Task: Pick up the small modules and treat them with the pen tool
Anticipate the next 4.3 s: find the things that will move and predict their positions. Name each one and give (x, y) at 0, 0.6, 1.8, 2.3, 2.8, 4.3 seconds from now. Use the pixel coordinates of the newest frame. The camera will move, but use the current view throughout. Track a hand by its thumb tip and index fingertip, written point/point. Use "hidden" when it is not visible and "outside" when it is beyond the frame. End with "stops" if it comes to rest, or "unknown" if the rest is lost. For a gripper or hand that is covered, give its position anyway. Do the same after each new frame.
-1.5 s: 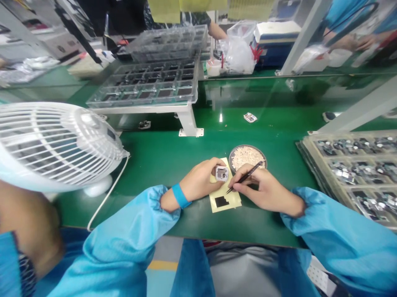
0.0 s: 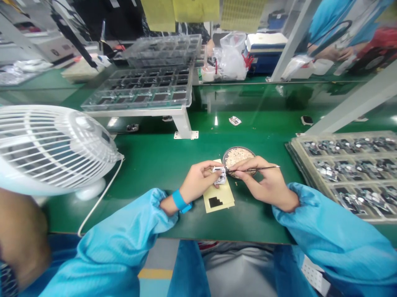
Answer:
black pen-like tweezers: (253, 169) (250, 177) (331, 148) (339, 162) (283, 145) (245, 163)
small circuit board: hidden hidden hidden (334, 167) (269, 162) (225, 168)
left hand: (225, 173)/(224, 168) (224, 172)/(223, 167) (223, 173)/(216, 164) (228, 178)/(226, 173) (227, 176)/(225, 172) (227, 178)/(225, 159)
right hand: (238, 175)/(238, 171) (238, 179)/(232, 177) (318, 154)/(306, 152) (329, 172)/(330, 166) (273, 153)/(269, 152) (227, 172)/(233, 166)

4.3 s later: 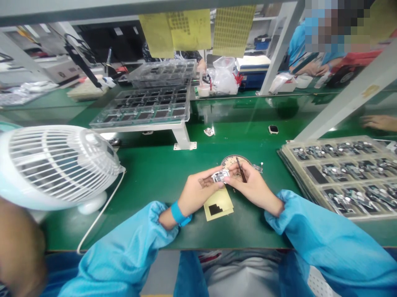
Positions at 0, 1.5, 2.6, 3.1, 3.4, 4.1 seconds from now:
black pen-like tweezers: (241, 170) hidden hidden (235, 175) (234, 173) (233, 169)
small white square module: (220, 176) (223, 184) (223, 182) (221, 178) stops
small circuit board: (222, 176) (224, 184) (224, 182) stops
left hand: (225, 184)/(223, 167) (229, 193)/(230, 176) (226, 190)/(225, 173) (218, 177)/(223, 169) (221, 179)/(226, 171) (225, 181)/(226, 172)
right hand: (225, 179)/(229, 174) (234, 191)/(227, 186) (234, 187)/(227, 181) (224, 179)/(225, 168) (221, 179)/(224, 176) (218, 177)/(227, 179)

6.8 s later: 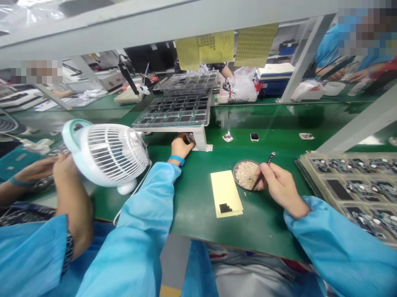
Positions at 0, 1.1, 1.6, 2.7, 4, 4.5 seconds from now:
black pen-like tweezers: (264, 171) (242, 188) (255, 178) (256, 177) (256, 174) (245, 177)
small circuit board: (271, 174) (271, 174) (271, 174) hidden (240, 182) (232, 179)
right hand: (259, 167)/(256, 175) (235, 193)/(235, 193) (245, 181)/(244, 177) (243, 181)/(243, 177) (243, 182)/(244, 180) (237, 184)/(238, 188)

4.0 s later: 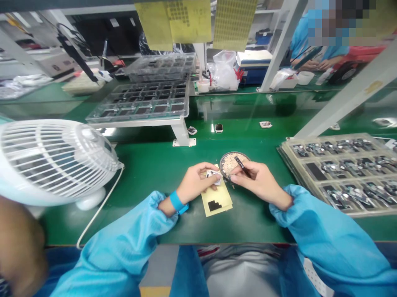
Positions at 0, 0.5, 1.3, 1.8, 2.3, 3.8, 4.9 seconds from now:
black pen-like tweezers: (243, 167) (233, 172) (235, 165) (238, 167) (237, 167) (238, 163) (241, 163)
small white square module: (213, 177) (218, 176) (221, 173) (224, 172) (224, 172) (223, 172) (222, 146)
small circuit board: (227, 178) (219, 176) (222, 174) (224, 172) (224, 173) (223, 172) (222, 146)
left hand: (222, 176)/(217, 172) (215, 167)/(221, 168) (223, 181)/(223, 165) (226, 179)/(224, 165) (227, 179)/(226, 166) (223, 175)/(224, 169) (221, 147)/(222, 141)
right hand: (231, 178)/(231, 175) (224, 180)/(226, 183) (227, 173)/(232, 182) (226, 176)/(227, 166) (224, 176)/(226, 168) (232, 164)/(228, 165) (237, 167)/(235, 166)

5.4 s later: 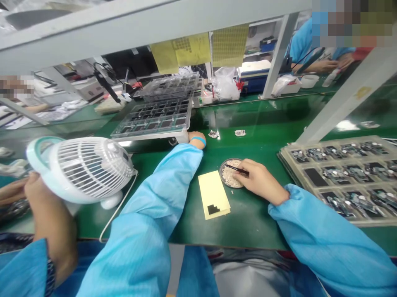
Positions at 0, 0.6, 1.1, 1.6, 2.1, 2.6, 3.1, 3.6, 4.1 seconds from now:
black pen-like tweezers: (237, 169) (227, 186) (224, 188) (240, 175) (236, 177) (233, 178) (235, 177) (234, 184) (237, 176)
small white square module: (208, 154) (209, 174) (205, 176) (206, 178) stops
right hand: (236, 173)/(236, 173) (222, 185)/(224, 190) (218, 194)/(220, 191) (233, 180)/(236, 176) (228, 181)/(227, 177) (227, 181)/(225, 177) (226, 183)/(227, 178) (224, 188)/(221, 182) (227, 181)/(228, 177)

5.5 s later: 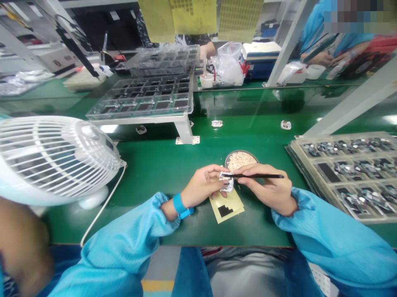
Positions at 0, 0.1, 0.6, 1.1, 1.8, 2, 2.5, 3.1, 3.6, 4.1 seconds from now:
black pen-like tweezers: (253, 176) (254, 176) (254, 175) (252, 171) (326, 156) outside (376, 158) (249, 170) stops
small white square module: (226, 181) (226, 181) (227, 181) (228, 182) (224, 176) (222, 177) (225, 180) (220, 174) (227, 172) (228, 172)
small circuit board: hidden hidden hidden (348, 169) (348, 169) (348, 169) (356, 170) (229, 175) stops
left hand: (231, 183)/(230, 173) (231, 183)/(230, 173) (231, 183)/(230, 173) (233, 182)/(228, 174) (228, 176)/(221, 169) (229, 176)/(221, 169) (233, 179)/(229, 173) (220, 165)/(225, 167) (229, 177)/(230, 163) (231, 180)/(229, 163)
right hand: (240, 182)/(244, 175) (240, 182)/(244, 176) (240, 181)/(245, 175) (240, 175)/(245, 171) (314, 153)/(299, 153) (366, 154)/(364, 151) (355, 164)/(357, 159) (237, 175)/(237, 181) (234, 175)/(237, 185) (235, 172)/(239, 184)

